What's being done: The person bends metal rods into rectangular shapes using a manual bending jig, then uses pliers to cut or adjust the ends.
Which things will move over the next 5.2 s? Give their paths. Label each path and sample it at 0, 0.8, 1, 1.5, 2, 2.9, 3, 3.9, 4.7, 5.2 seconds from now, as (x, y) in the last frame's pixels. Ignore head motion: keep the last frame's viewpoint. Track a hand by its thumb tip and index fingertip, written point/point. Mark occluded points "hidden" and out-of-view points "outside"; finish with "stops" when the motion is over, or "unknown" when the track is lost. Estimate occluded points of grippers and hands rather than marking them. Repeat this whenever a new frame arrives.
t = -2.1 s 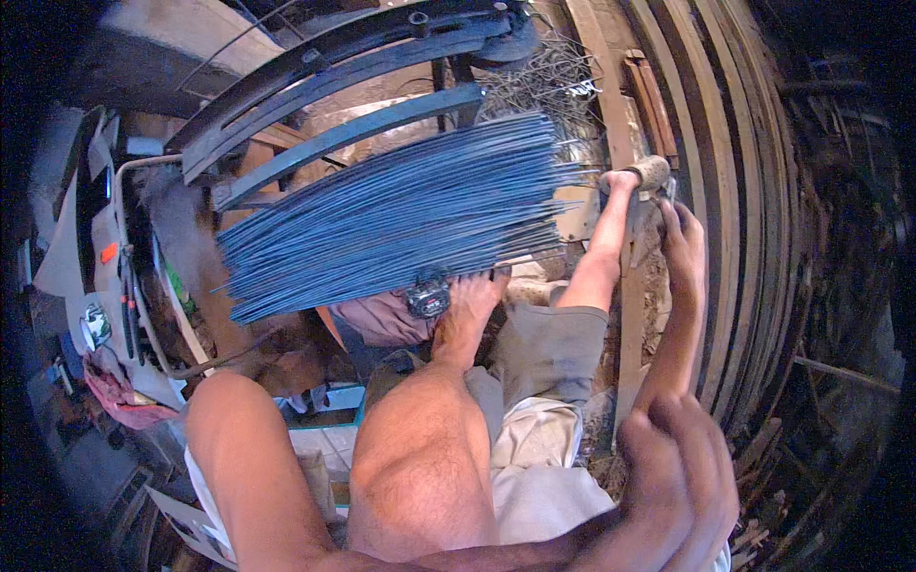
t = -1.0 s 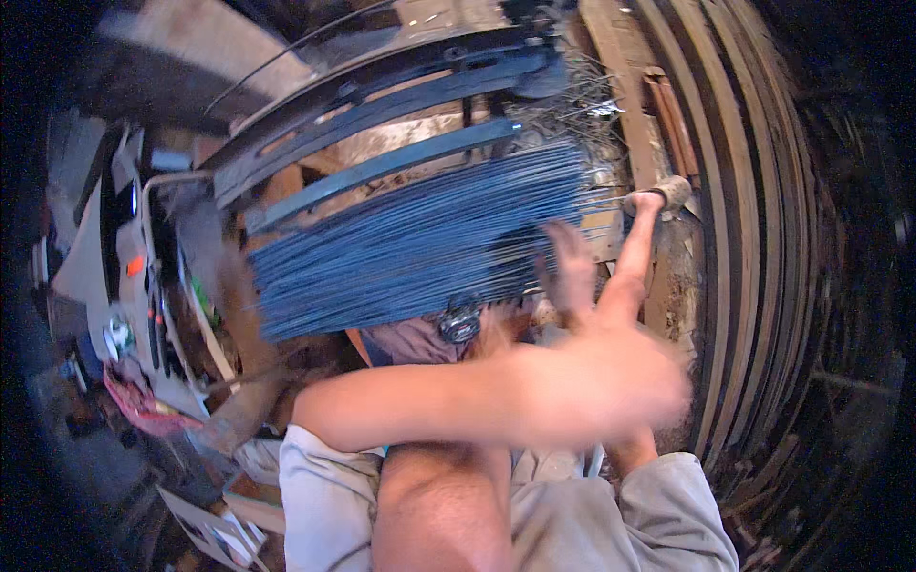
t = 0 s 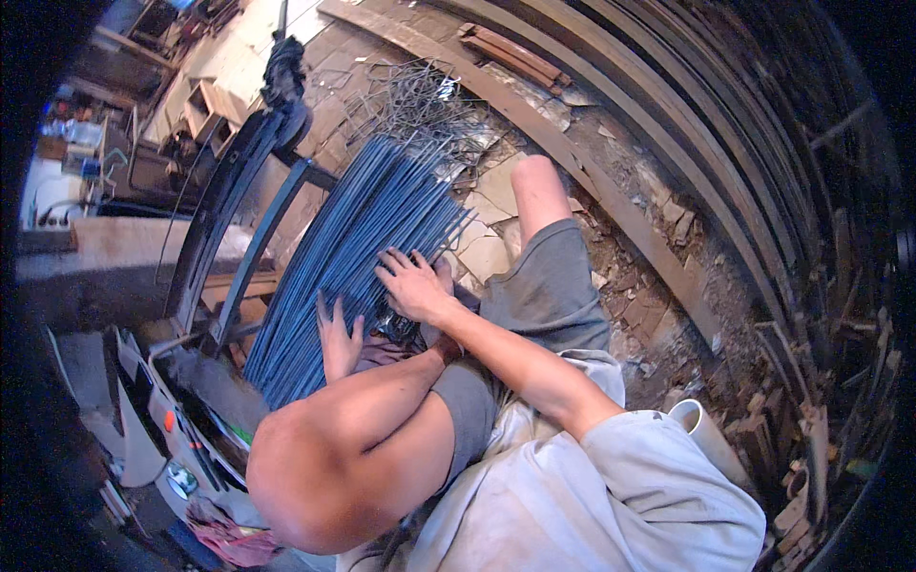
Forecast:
long pincer pliers with black and orange handles: (197, 443) (197, 443) (197, 443) (197, 443) (197, 443) (197, 443) (197, 443) (197, 443) (332, 391) (314, 387)
left hand: (361, 316)/(341, 293) (337, 324)/(321, 305) (335, 326)/(318, 307) (342, 324)/(325, 307) (328, 318)/(316, 308) (330, 321)/(320, 313) (314, 329)/(303, 324) (204, 434)/(183, 442) (342, 395)/(348, 399) (302, 405)/(310, 409)
right hand: (397, 295)/(384, 268) (365, 299)/(360, 275) (362, 301)/(357, 278) (380, 299)/(372, 274) (391, 274)/(381, 262) (379, 272)/(373, 261) (376, 265)/(370, 256) (383, 252)/(368, 239) (336, 385)/(339, 377) (307, 377)/(319, 389)

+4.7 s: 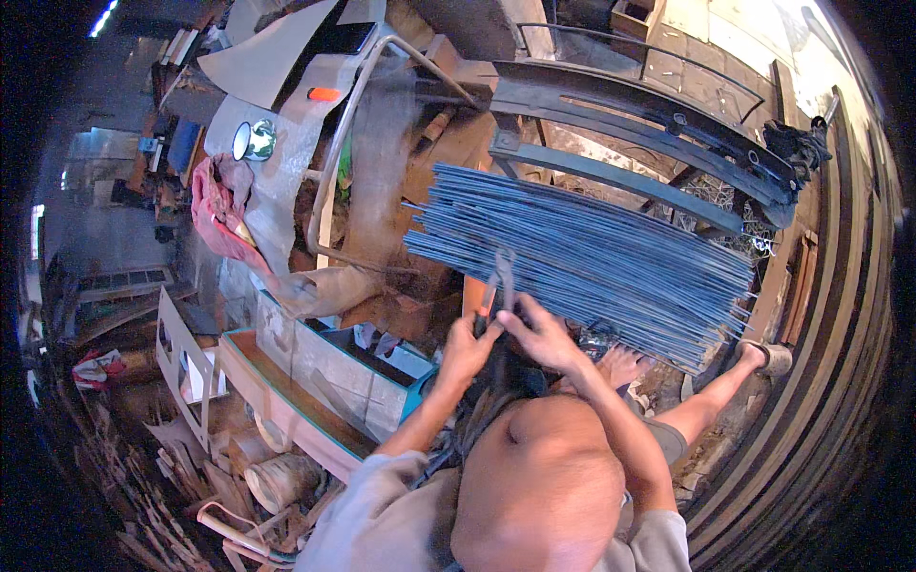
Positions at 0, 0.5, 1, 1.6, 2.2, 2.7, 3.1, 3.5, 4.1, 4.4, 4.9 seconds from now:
long pincer pliers with black and orange handles: (495, 305) (478, 265) (477, 268) (468, 270) (473, 275) (474, 277) (451, 291) (511, 315) (526, 299) stops
left hand: (497, 320)/(489, 319) (457, 266)/(452, 272) (459, 265)/(456, 271) (474, 333)/(450, 290) (491, 341)/(463, 322) (478, 329)/(471, 332) (451, 329)/(469, 337) (505, 361)/(489, 359) (521, 360)/(486, 342) (527, 360)/(496, 334) (523, 369)/(492, 331)
right hand: (510, 314)/(513, 304) (490, 259)/(479, 273) (480, 261)/(469, 268) (468, 258)/(457, 267) (452, 254)/(463, 277) (464, 263)/(455, 291) (442, 302)/(455, 298) (515, 331)/(503, 316) (534, 307)/(527, 303) (537, 301)/(527, 300) (536, 299)/(527, 294)

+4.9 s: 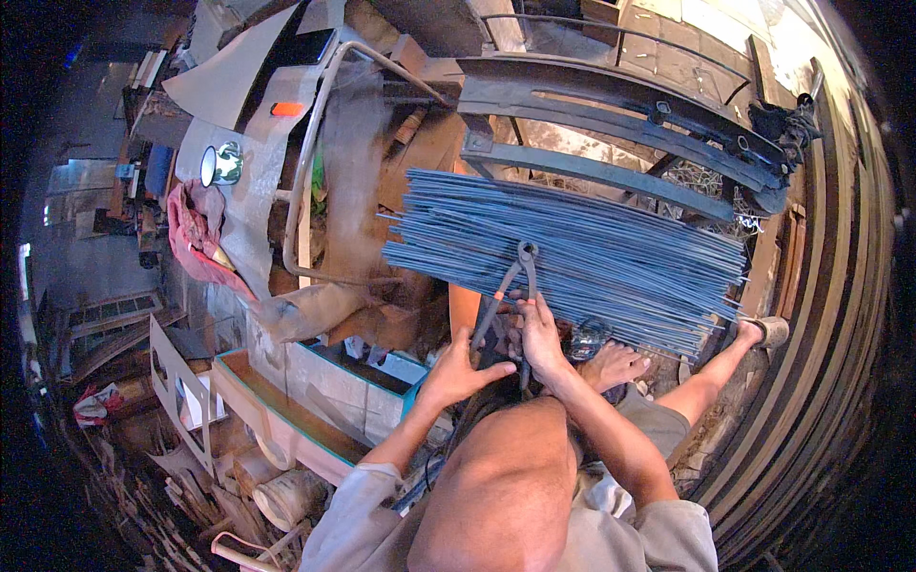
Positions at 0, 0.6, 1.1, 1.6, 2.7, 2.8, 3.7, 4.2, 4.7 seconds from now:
long pincer pliers with black and orange handles: (515, 297) (517, 299) (517, 300) (496, 306) (501, 254) stops
left hand: (516, 375)/(480, 337) (526, 390)/(499, 332) (519, 380)/(500, 334) (519, 379)/(513, 355) (510, 341)/(469, 299) (509, 339)/(465, 298) (508, 337)/(475, 285) (497, 334)/(491, 309) (518, 329)/(515, 309)
right hand: (523, 301)/(513, 296) (526, 297)/(508, 300) (499, 289)/(496, 309) (477, 305)/(483, 326) (499, 240)/(496, 260) (500, 238)/(498, 258) (497, 236)/(485, 255) (472, 242)/(474, 267) (485, 262)/(502, 265)

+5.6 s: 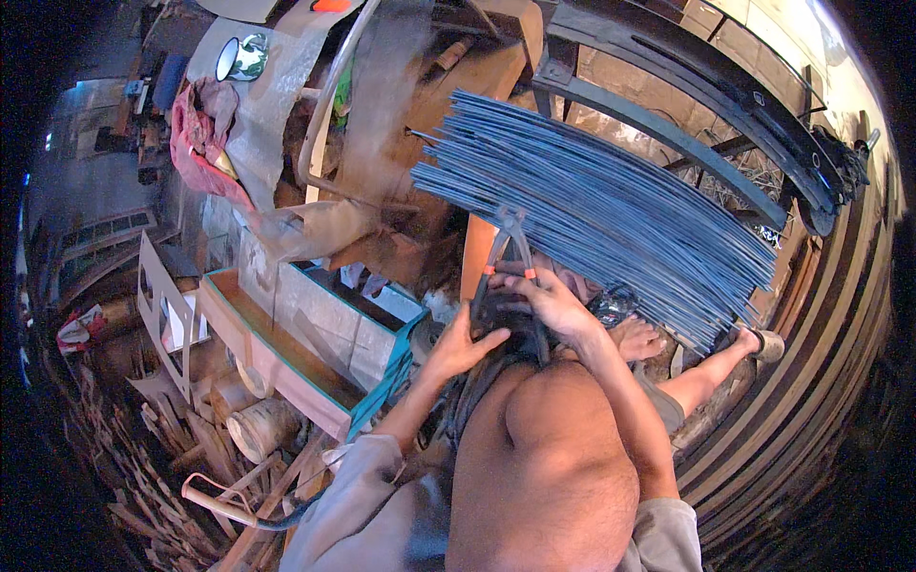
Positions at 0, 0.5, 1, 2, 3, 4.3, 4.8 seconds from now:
long pincer pliers with black and orange handles: (510, 272) (491, 265) (479, 262) (477, 256) (482, 260) (638, 292) (579, 271)
left hand: (507, 334)/(481, 298) (513, 349)/(459, 292) (490, 359)/(430, 283) (484, 361)/(428, 263) (494, 351)/(453, 304) (422, 134)/(424, 137) (446, 274)/(427, 247)
right hand: (506, 279)/(490, 276) (486, 281)/(470, 274) (485, 274)/(469, 274) (473, 253)/(450, 267) (453, 255)/(453, 275) (625, 296)/(624, 273) (565, 281)/(562, 275)

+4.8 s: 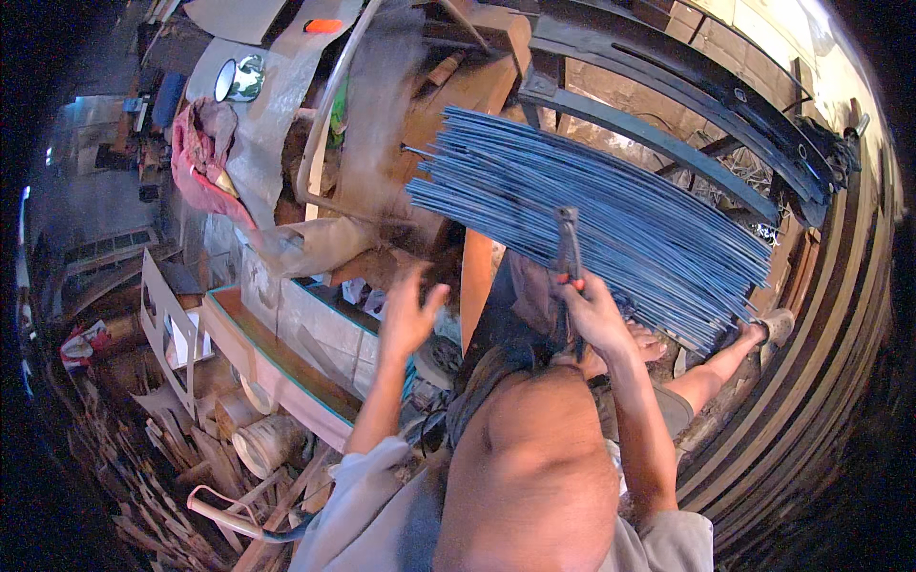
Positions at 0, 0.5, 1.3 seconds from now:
long pincer pliers with black and orange handles: (574, 279) (516, 249) (476, 257)
left hand: (443, 287)/(423, 261) (501, 303)/(504, 297) (439, 303)/(434, 296)
right hand: (560, 289)/(557, 283) (505, 243)/(504, 247) (482, 262)/(478, 256)

